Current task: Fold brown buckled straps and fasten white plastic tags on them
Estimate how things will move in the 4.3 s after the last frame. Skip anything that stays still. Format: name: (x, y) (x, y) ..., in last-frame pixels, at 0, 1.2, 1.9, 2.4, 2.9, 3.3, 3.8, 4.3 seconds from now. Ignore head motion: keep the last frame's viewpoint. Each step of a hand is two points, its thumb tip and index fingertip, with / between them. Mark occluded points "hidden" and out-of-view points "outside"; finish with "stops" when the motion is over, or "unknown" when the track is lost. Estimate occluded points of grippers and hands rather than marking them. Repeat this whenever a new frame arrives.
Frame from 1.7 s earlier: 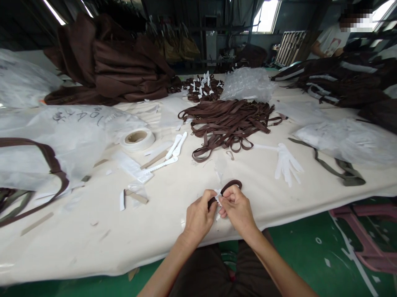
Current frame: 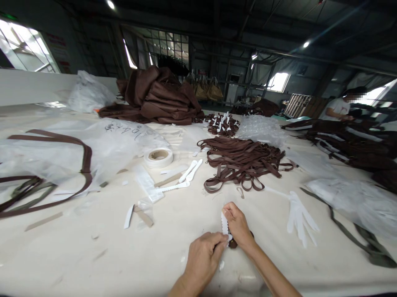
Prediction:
brown buckled strap: hidden hidden (259, 163) (252, 205) (253, 217) (244, 216) (276, 132) (311, 59)
right hand: (224, 208)/(224, 214) (269, 173)/(266, 172) (256, 162)/(254, 164) (213, 246)/(218, 247) (239, 267)/(230, 256) (254, 215)/(249, 216) (288, 135)/(277, 121) (366, 33)/(358, 18)

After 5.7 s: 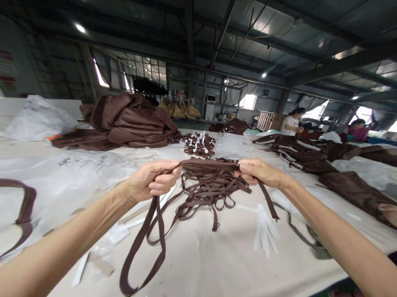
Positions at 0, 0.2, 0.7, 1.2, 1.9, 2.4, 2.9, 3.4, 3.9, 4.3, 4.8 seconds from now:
brown buckled strap: (202, 165) (202, 187) (192, 198) (197, 193) (205, 197) (213, 191) (193, 220) (157, 288) outside (143, 294) outside
left hand: (180, 168)/(173, 179) (191, 193)/(184, 211) (210, 185)/(204, 186) (207, 183)/(201, 196) (234, 168)/(227, 180) (184, 224)/(179, 240) (145, 269)/(135, 294) (145, 290)/outside outside outside outside
right hand: (239, 168)/(238, 177) (238, 168)/(239, 183) (226, 182)/(224, 181) (231, 180)/(226, 178) (230, 168)/(221, 169) (243, 166)/(234, 163) unknown

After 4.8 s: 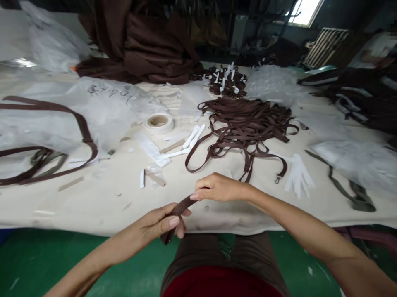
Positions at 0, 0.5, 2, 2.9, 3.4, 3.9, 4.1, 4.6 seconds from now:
brown buckled strap: (185, 205) (209, 140) (225, 125) (214, 95) (242, 106) (251, 108) (243, 170) (230, 193)
left hand: (179, 219)/(186, 227) (161, 171)/(166, 180) (162, 164)/(161, 181) (187, 112)/(201, 111) (220, 150)/(225, 157) (214, 140)/(213, 148) (212, 174)/(208, 178) (232, 197)/(226, 196)
right hand: (193, 200)/(204, 201) (250, 120)/(252, 121) (318, 43)/(323, 67) outside/(241, 53) outside/(266, 20) (315, 42)/(296, 67) (283, 181)/(280, 177) (249, 205)/(245, 202)

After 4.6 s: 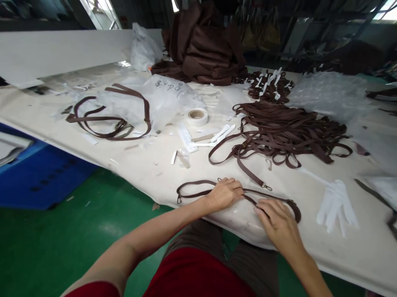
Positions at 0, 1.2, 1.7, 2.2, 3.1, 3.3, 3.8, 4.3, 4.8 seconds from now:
brown buckled strap: (243, 193) (250, 192) (245, 191) (246, 187) (254, 194) (255, 194) (232, 183) (228, 184) (233, 182)
left hand: (244, 198)/(238, 195) (227, 194)/(232, 189) (216, 197)/(224, 180) (221, 183)/(221, 181) (223, 173)/(226, 173) (223, 173)/(226, 173) (224, 174)/(227, 175) (227, 180)/(229, 177) (226, 183)/(230, 177)
right hand: (260, 211)/(257, 207) (276, 197)/(276, 203) (280, 200)/(275, 202) (286, 198)/(275, 196) (273, 197)/(256, 204) (270, 204)/(264, 211) (247, 189)/(240, 189) (241, 185)/(239, 188) (239, 183)/(237, 183)

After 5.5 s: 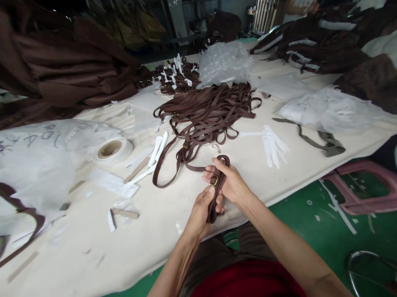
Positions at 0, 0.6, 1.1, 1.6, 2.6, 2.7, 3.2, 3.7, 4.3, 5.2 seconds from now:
brown buckled strap: (216, 186) (217, 172) (210, 172) (202, 172) (222, 178) (224, 181) (225, 179) (225, 179) (216, 189) (232, 181)
white plastic tag: hidden hidden (266, 143) (257, 156) (232, 197) (228, 197) (218, 186) (220, 188) (221, 191) (216, 181)
left hand: (216, 186)/(221, 193) (216, 181)/(212, 191) (210, 182)/(208, 187) (204, 180)/(206, 183) (218, 186)/(217, 189) (217, 188)/(216, 189) (217, 192)/(218, 183) (216, 192)/(215, 185) (215, 193)/(215, 187) unknown
right hand: (216, 159)/(217, 164) (233, 156)/(228, 160) (262, 141)/(267, 144) unknown

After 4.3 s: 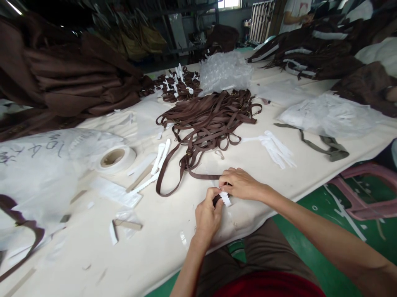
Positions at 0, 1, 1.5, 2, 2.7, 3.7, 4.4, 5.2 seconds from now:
brown buckled strap: (220, 196) (237, 188) (208, 129) hidden hidden hidden hidden hidden
white plastic tag: (226, 199) (220, 189) (198, 125) hidden hidden hidden hidden hidden
brown buckled strap: (185, 162) (185, 162) (185, 162) (186, 165) (201, 190) (93, 44) outside (182, 90)
right hand: (223, 186)/(221, 191) (213, 174)/(217, 180) (197, 106)/(203, 111) (197, 181)/(201, 179) (222, 290)/(231, 279) (64, 103)/(68, 69) unknown

